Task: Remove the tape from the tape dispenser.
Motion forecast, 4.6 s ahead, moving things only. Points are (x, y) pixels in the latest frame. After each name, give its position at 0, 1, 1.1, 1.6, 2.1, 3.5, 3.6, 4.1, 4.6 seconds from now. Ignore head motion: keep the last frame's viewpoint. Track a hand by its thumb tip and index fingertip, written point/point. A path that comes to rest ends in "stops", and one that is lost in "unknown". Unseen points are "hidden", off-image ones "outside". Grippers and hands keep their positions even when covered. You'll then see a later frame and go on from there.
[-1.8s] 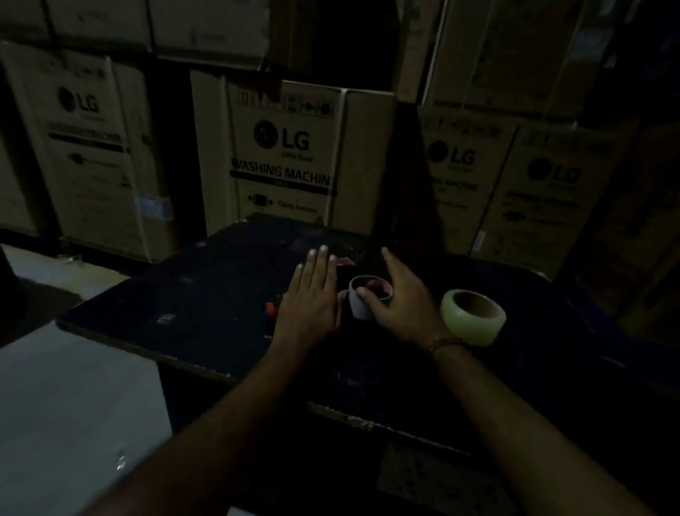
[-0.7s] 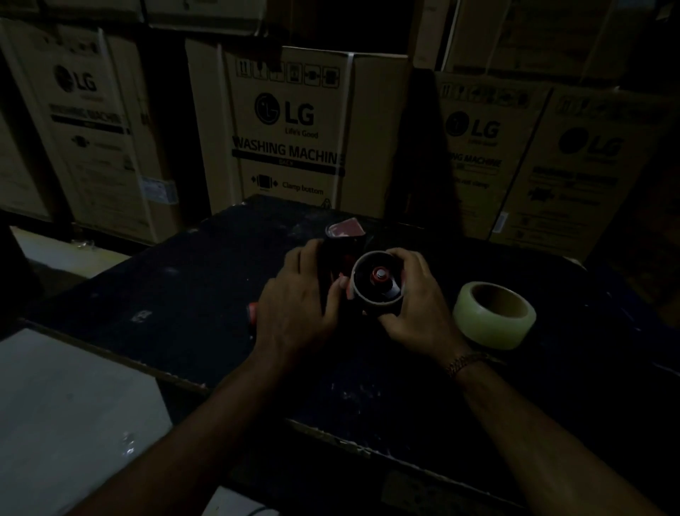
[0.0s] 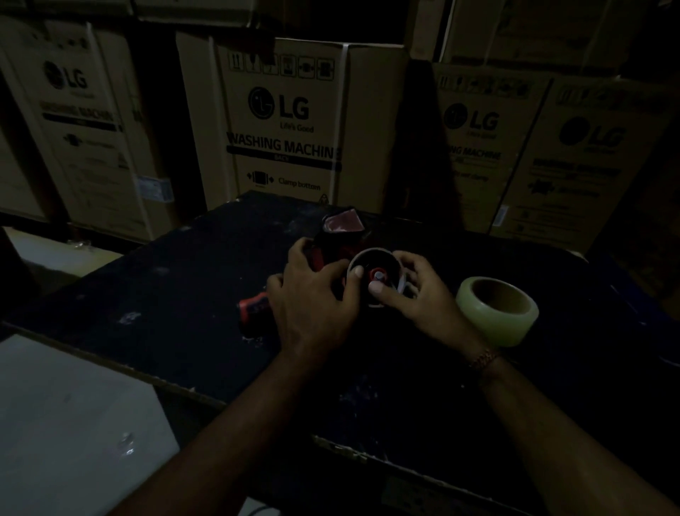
red and black tape dispenser: (331, 257) (333, 266) (334, 266) (335, 268) (334, 266) (337, 265) (337, 265) (347, 266) (361, 271)
white, nearly empty tape roll: (376, 277) (375, 290) (376, 290) (377, 291) (375, 290) (377, 289) (377, 288) (384, 284) (398, 283)
left hand: (357, 269)/(349, 263) (361, 277)/(353, 270) (361, 277)/(353, 270) (362, 284)/(354, 275) (362, 282)/(354, 273) (359, 278)/(350, 275) (361, 276)/(350, 273) (372, 277)/(338, 247) (378, 277)/(359, 259)
right hand: (368, 289)/(388, 253) (382, 298)/(381, 277) (382, 297)/(381, 277) (383, 283)/(381, 278) (383, 281)/(383, 275) (377, 287)/(385, 261) (378, 286)/(386, 261) (386, 283)/(389, 264) (398, 280)/(403, 261)

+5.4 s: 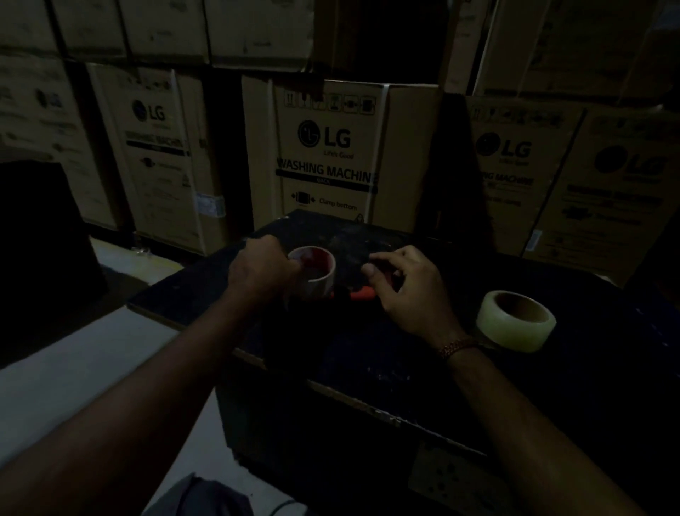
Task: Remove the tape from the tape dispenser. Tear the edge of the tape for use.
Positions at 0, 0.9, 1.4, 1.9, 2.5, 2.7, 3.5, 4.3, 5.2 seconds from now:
red and black tape dispenser: (380, 283) (394, 293) stops
white, nearly empty tape roll: (311, 271) (249, 290) stops
yellowish clear tape roll: (515, 320) (515, 320) (503, 317) (454, 322) (456, 335) (450, 333) (447, 342) (470, 344) (461, 334)
left hand: (301, 263)/(279, 269) (363, 297)/(360, 286) (431, 324)/(435, 327) (455, 354)/(460, 339) (456, 374)/(454, 346) (445, 349)/(445, 334) (428, 325)/(447, 327) (444, 326)/(450, 312) (453, 355)/(449, 343)
right hand: (367, 264)/(372, 257) (423, 307)/(428, 294) (496, 339)/(509, 320) (461, 315)/(459, 311) (462, 318)/(455, 316) (466, 342)/(461, 318) (471, 318)/(493, 303) (470, 360)/(470, 347) (463, 362)/(458, 337)

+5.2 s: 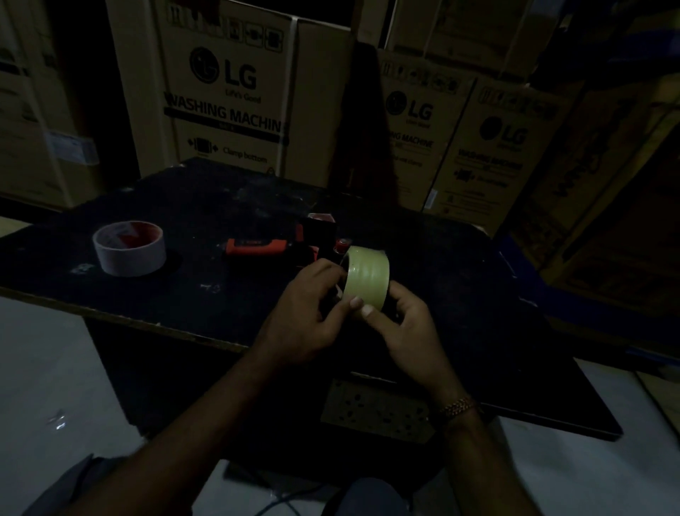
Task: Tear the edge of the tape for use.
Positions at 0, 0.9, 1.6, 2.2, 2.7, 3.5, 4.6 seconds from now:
yellowish clear tape roll: (364, 279) (373, 289) (372, 292) (367, 293) (364, 302) (369, 305) (360, 303)
left hand: (358, 297)/(354, 288) (357, 307)/(353, 304) (359, 301)/(361, 294) (354, 284)/(364, 286) (356, 274)/(365, 284) (368, 295)/(369, 294) (352, 298)/(357, 293)
right hand: (366, 304)/(363, 282) (384, 282)/(396, 249) (390, 268)/(391, 262) (393, 247)/(390, 253) (385, 257)/(383, 265) (389, 259)/(382, 265) (369, 263)/(369, 266)

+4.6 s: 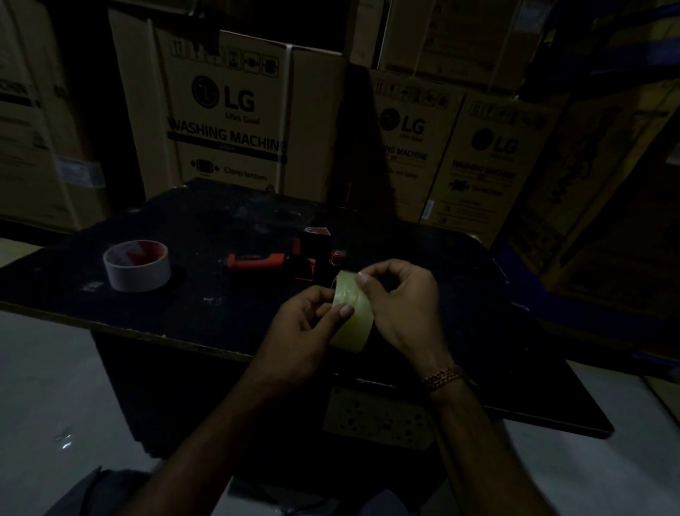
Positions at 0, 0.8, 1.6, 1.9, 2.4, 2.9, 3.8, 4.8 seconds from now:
yellowish clear tape roll: (353, 311) (341, 309) (351, 323) (353, 330) (350, 320) (348, 327) (361, 291) (366, 277)
left hand: (345, 306)/(350, 301) (337, 264)/(337, 262) (330, 254)/(330, 255) (325, 257)/(324, 258) (321, 242)/(319, 242) (318, 218)/(319, 225) (301, 199)/(290, 184) (337, 240)/(345, 263)
right hand: (361, 272)/(361, 275) (341, 288)/(374, 262) (349, 274)/(364, 264) (355, 273)/(358, 280) (337, 274)/(352, 265) (325, 295)/(354, 273) (350, 283)/(374, 247) (377, 300)/(381, 261)

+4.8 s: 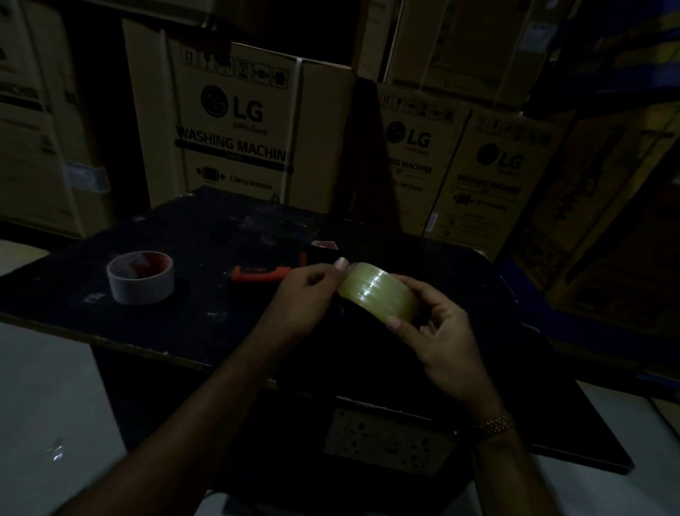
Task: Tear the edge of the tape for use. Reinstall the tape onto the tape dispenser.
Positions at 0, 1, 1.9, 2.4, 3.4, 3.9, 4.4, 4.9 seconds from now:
red and black tape dispenser: (307, 264) (307, 264) (309, 269) (311, 272) (319, 274) stops
yellowish clear tape roll: (377, 297) (379, 335) (382, 307) (370, 279) (367, 280) (358, 286) (355, 284) (355, 290)
left hand: (348, 257)/(355, 281) (347, 249)/(347, 243) (306, 271)/(285, 254) (305, 300)/(290, 276) (310, 303)/(299, 279) (308, 300)/(299, 282) stops
right hand: (388, 321)/(393, 281) (361, 325)/(366, 291) (369, 281)/(387, 264) (381, 258)/(380, 242) (377, 256)/(374, 252) (360, 272)/(390, 247) (368, 254)/(386, 249) (358, 260)/(365, 265)

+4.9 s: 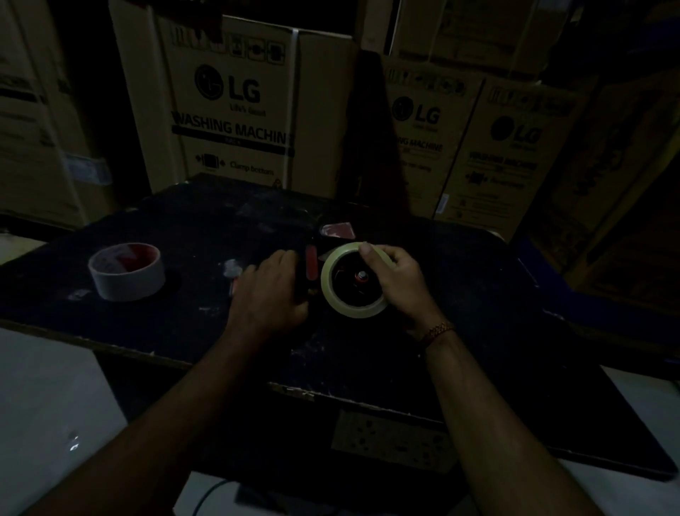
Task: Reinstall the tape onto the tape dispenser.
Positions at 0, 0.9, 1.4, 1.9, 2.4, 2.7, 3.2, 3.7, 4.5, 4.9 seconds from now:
red and black tape dispenser: (314, 270) (308, 267) (298, 268) (292, 266) (301, 276) (300, 275) (301, 280) (301, 279) (313, 279) (313, 281)
yellowish clear tape roll: (358, 280) (352, 288) (344, 290) (338, 285) (345, 298) (350, 292) (349, 297) (351, 297) (363, 299) (364, 302)
left hand: (312, 292)/(295, 278) (326, 270)/(304, 275) (326, 262)/(285, 286) (311, 248)/(279, 284) (314, 278)/(289, 286) (314, 274)/(288, 290) (325, 284)/(288, 285) (329, 281)/(287, 276) (340, 280)/(310, 291) (338, 285)/(313, 288)
right hand: (361, 247)/(369, 251) (349, 268)/(357, 250) (348, 261)/(342, 259) (345, 252)/(348, 248) (354, 262)/(348, 261) (370, 254)/(358, 264) (363, 257)/(346, 282) (362, 262)/(349, 290) (383, 257)/(367, 290) (372, 233)/(382, 226)

